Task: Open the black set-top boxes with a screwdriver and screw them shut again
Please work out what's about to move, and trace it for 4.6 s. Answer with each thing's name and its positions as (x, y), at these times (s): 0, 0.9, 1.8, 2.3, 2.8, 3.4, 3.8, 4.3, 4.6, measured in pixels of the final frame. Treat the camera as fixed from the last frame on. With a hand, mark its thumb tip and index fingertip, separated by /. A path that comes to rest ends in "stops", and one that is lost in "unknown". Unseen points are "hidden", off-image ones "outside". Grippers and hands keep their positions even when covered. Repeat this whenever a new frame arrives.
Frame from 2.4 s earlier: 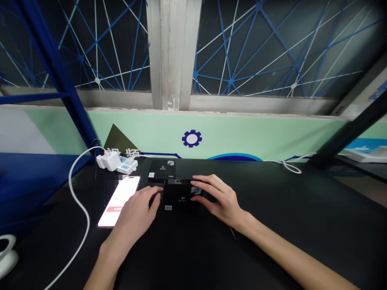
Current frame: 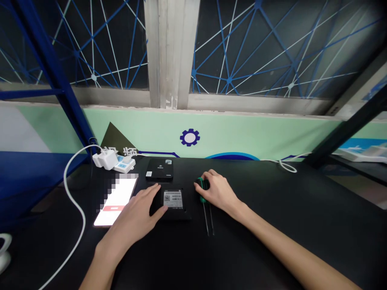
green and black screwdriver: (203, 201) (198, 199) (207, 181) (201, 175) (190, 171) (186, 173) stops
green and black screwdriver: (210, 209) (204, 208) (196, 206) stops
right hand: (197, 182)/(204, 185) (191, 180)/(195, 182) (218, 166)/(213, 162) (214, 167)/(212, 156) (197, 161)/(188, 152) (180, 179)/(186, 180) (182, 180)/(182, 184) (184, 179)/(181, 184) (181, 181)/(187, 187)

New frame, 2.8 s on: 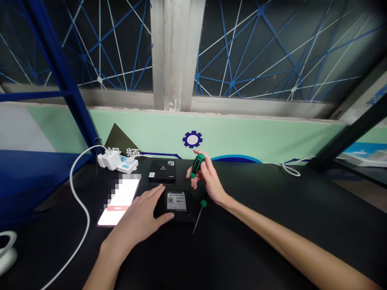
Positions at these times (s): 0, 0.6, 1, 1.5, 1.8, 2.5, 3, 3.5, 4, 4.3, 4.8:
right hand: (201, 162)/(192, 154) (183, 181)/(190, 181) (186, 181)/(185, 185) (187, 181)/(184, 186) (184, 182)/(190, 188) (186, 182)/(187, 187) (187, 182)/(187, 187) (186, 182)/(191, 186) (187, 181)/(189, 186) (188, 180)/(187, 184) (186, 183)/(192, 183)

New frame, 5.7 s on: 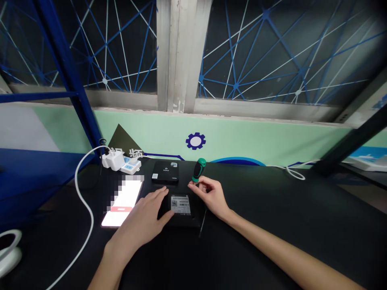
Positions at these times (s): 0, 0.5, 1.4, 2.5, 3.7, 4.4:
green and black screwdriver: (196, 178) (196, 178) (199, 176) (205, 190) (199, 191) (204, 189)
right hand: (190, 185)/(192, 187) (191, 185)/(195, 187) (194, 182)/(193, 185) (200, 182)/(190, 190) (194, 185)/(191, 192) (201, 180)/(198, 188)

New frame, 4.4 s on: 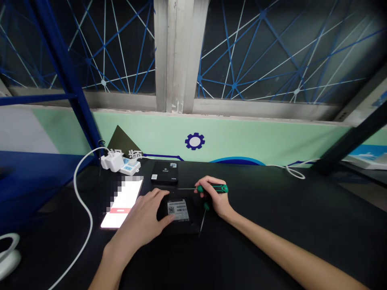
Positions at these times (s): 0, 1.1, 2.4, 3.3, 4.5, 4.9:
green and black screwdriver: (203, 189) (209, 189) (197, 179) (194, 181) stops
left hand: (171, 212)/(169, 195) (166, 206)/(164, 199) (165, 203)/(161, 198) (165, 204)/(160, 194) (165, 205)/(162, 190) (166, 204)/(162, 191)
right hand: (200, 180)/(197, 188) (209, 177)/(204, 189) (192, 180)/(190, 178) (188, 186)/(188, 191) (188, 186)/(187, 193) (186, 189)/(190, 191)

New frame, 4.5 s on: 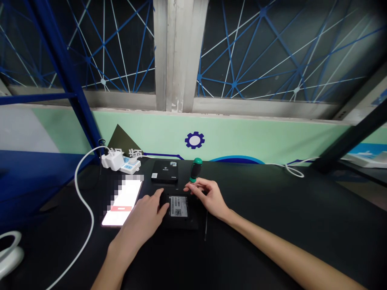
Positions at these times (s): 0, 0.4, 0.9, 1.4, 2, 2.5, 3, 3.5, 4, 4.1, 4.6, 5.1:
right hand: (188, 185)/(187, 191) (186, 187)/(190, 189) (188, 185)/(190, 189) (186, 188)/(191, 188) (189, 184)/(190, 189) (189, 184)/(190, 190) (190, 184)/(195, 187) (190, 183)/(195, 190) (189, 184)/(187, 187) (189, 185)/(189, 187) (189, 185)/(194, 189) (192, 183)/(192, 188)

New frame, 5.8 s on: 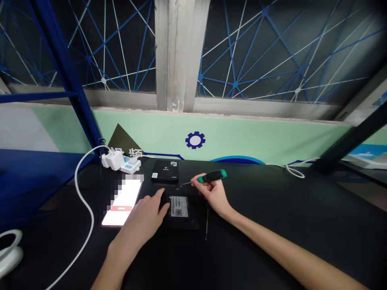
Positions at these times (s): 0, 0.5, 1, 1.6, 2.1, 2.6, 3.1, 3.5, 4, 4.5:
black set-top box: (180, 210) (181, 210) (180, 210) (182, 215) (184, 220) (182, 209) stops
green and black screwdriver: (203, 179) (201, 189) (202, 189) (210, 189) (211, 188) (214, 187) (212, 189) (215, 187) (205, 181) (199, 183)
left hand: (166, 202)/(163, 189) (166, 202)/(163, 189) (167, 202)/(163, 189) (169, 207)/(166, 193) (166, 203)/(158, 208) (165, 209)/(153, 217) (168, 206)/(166, 189) stops
right hand: (193, 180)/(194, 183) (190, 186)/(189, 191) (191, 182)/(191, 193) (201, 176)/(202, 193) (203, 175)/(203, 192) (206, 178)/(210, 190) (203, 178)/(207, 191) (206, 174)/(209, 190) (194, 178)/(202, 184) (190, 186)/(189, 184)

